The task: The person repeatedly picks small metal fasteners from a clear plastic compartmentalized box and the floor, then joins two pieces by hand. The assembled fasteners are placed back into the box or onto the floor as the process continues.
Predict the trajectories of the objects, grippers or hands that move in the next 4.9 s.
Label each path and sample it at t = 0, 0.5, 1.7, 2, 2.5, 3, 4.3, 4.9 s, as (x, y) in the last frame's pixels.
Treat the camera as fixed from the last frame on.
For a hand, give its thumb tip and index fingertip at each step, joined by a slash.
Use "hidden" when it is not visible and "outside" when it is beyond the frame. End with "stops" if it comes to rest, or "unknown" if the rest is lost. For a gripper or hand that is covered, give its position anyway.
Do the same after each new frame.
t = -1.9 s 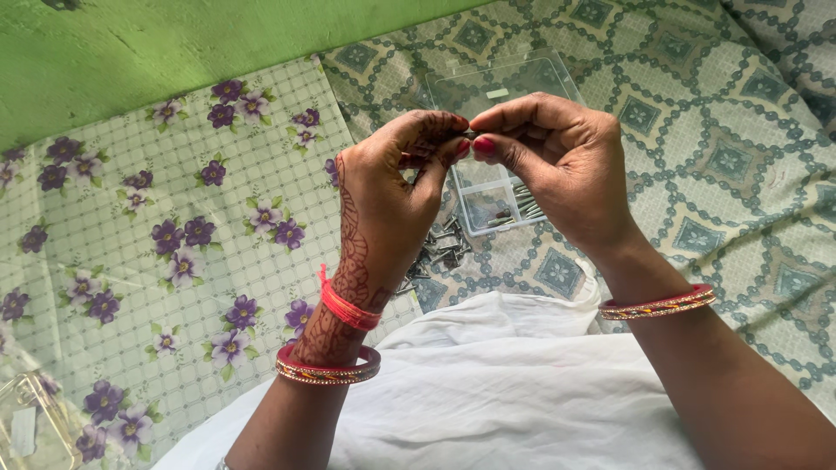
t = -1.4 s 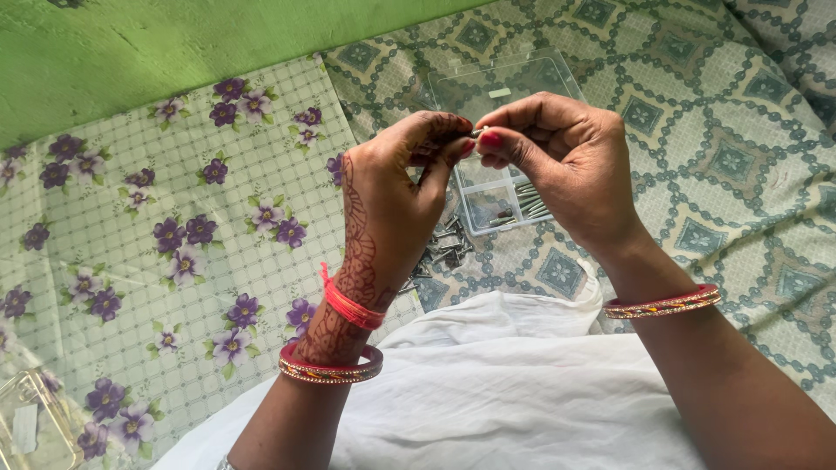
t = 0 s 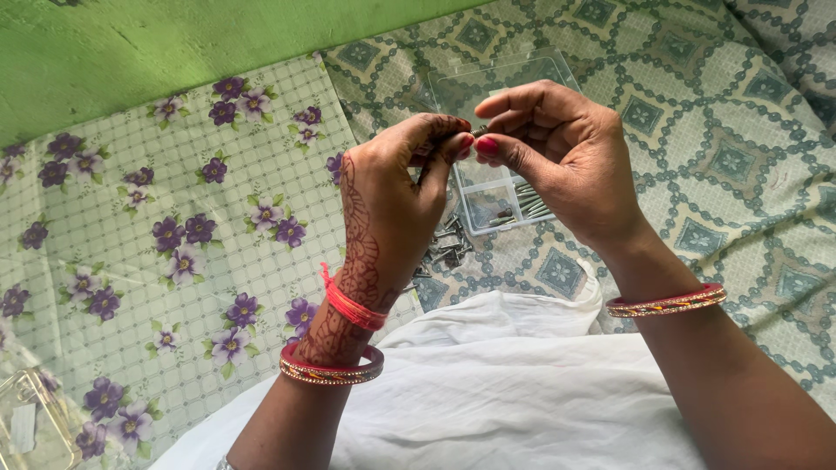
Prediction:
small metal screw: (477, 132) (481, 135) (478, 130) (481, 129) (478, 129) (480, 134) (484, 152) hidden
left hand: (462, 133)/(465, 124) (467, 141)/(469, 126) (463, 133)/(464, 126) (464, 133)/(465, 125) (462, 131)/(465, 122) (467, 134)/(470, 129) (469, 153)/(473, 150) (404, 193)/(409, 192)
right hand: (489, 143)/(486, 116) (495, 129)/(488, 127) (511, 165)/(502, 165) (519, 254)/(506, 260) (519, 253)/(512, 261) (598, 204)/(607, 205) (500, 158)/(493, 143) (513, 184)/(507, 189)

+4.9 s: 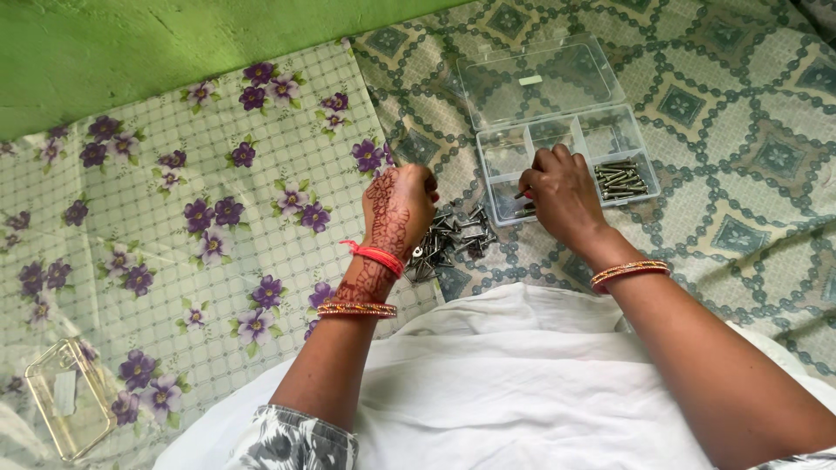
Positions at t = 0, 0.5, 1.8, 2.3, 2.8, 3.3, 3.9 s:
small metal screw: hidden hidden hidden (486, 152) (494, 134) stops
left hand: (429, 190)/(434, 188) (435, 221)/(435, 214) (439, 189)/(449, 184) (478, 141)/(481, 135) (478, 134)/(486, 126) stops
right hand: (533, 185)/(526, 189) (530, 188)/(523, 186) (487, 177)/(481, 167) (493, 158)/(486, 139) (506, 147)/(505, 123) (505, 146)/(503, 120) (509, 139)/(505, 122)

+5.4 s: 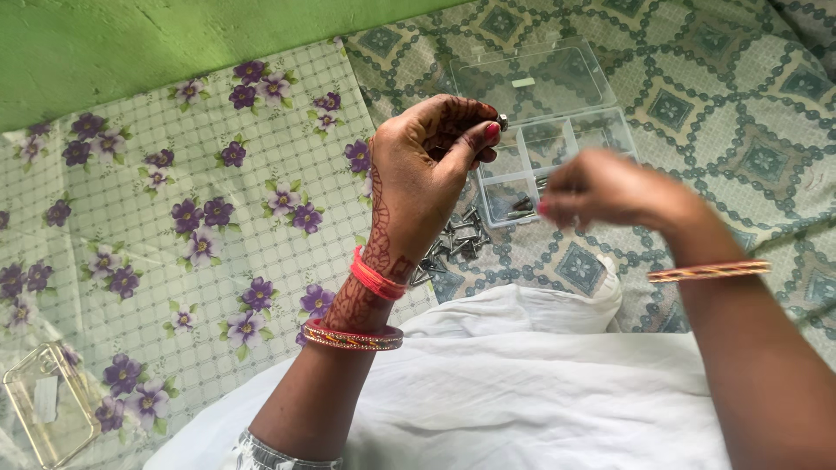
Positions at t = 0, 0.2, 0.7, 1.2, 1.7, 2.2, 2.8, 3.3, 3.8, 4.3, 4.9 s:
small metal screw: (500, 123) (500, 120) (497, 124) (501, 143) (503, 136) (497, 136) (498, 138) (506, 179) hidden hidden hidden
left hand: (489, 122)/(494, 115) (486, 120)/(492, 112) (485, 123)/(491, 112) (487, 145)/(494, 131) (485, 136)/(491, 124) (484, 135)/(490, 124) (486, 130)/(490, 134) (434, 168)/(425, 172) (471, 235)/(473, 226) (456, 236)/(458, 237) (449, 240)/(456, 242)
right hand: (547, 208)/(549, 217) (560, 284)/(571, 297) (559, 277)/(567, 289) (521, 168)/(508, 135) (516, 142)/(507, 134) (510, 143)/(502, 126) (503, 152)/(502, 126) (511, 182)/(508, 171) (530, 186)/(523, 185) (546, 160)/(532, 158) (521, 151)/(512, 146)

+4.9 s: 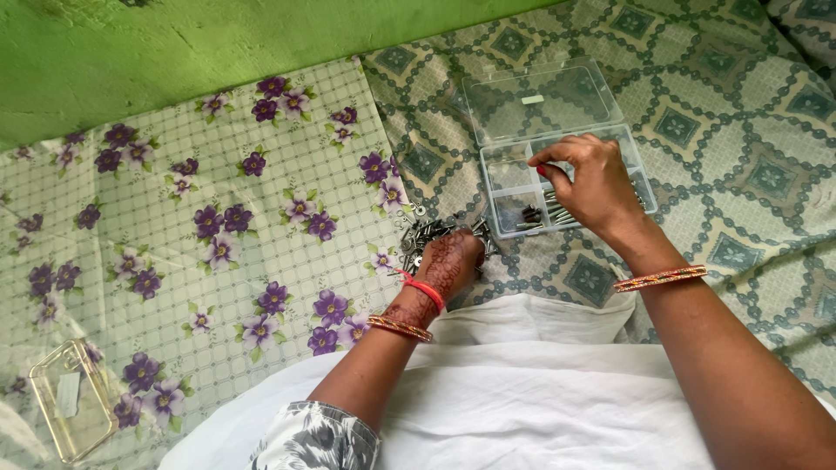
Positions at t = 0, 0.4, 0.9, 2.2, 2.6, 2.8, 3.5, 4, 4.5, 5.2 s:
small metal screw: hidden hidden (484, 190) (509, 159) (506, 155) (504, 153) (513, 152) stops
left hand: (466, 252)/(473, 254) (489, 255)/(482, 266) (482, 194)/(477, 169) (507, 168)/(508, 147) (499, 162)/(503, 146) (498, 159)/(501, 141) (502, 157)/(508, 143) stops
right hand: (542, 169)/(533, 164) (541, 172)/(534, 166) (508, 198)/(490, 183) (525, 160)/(514, 163) (525, 161)/(517, 146) (525, 158)/(516, 149) (528, 153)/(519, 136) (525, 153)/(518, 143) (528, 157)/(521, 136) (527, 153)/(519, 143)

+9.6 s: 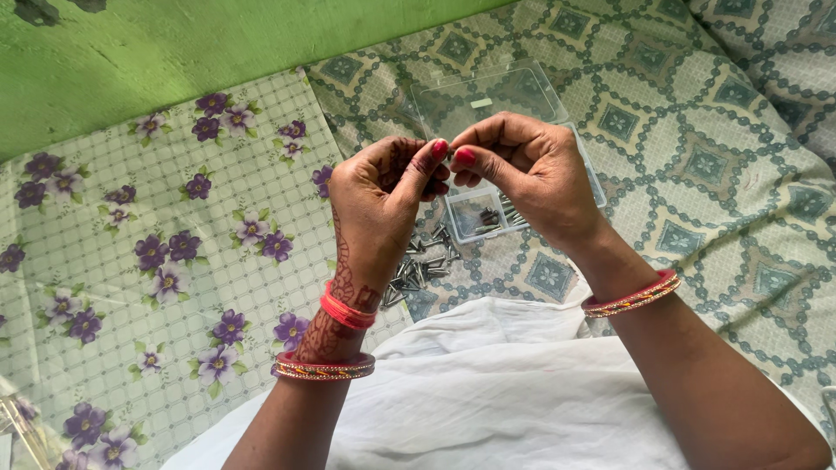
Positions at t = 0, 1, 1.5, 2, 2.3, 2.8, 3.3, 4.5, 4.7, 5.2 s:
left hand: (435, 148)/(441, 154) (443, 156)/(443, 151) (447, 159)/(450, 151) (438, 153)/(443, 151) (436, 152)/(443, 153) (441, 155)/(446, 154) (438, 153)/(445, 153) (437, 162)/(442, 150) (433, 161)/(441, 150) (450, 165)/(448, 154)
right hand: (467, 155)/(457, 147) (467, 163)/(460, 147) (468, 164)/(467, 146) (469, 160)/(468, 143) (462, 169)/(461, 155) (469, 161)/(468, 146) (466, 163)/(466, 148) (462, 177)/(455, 147) (463, 166)/(453, 142) (466, 168)/(461, 154)

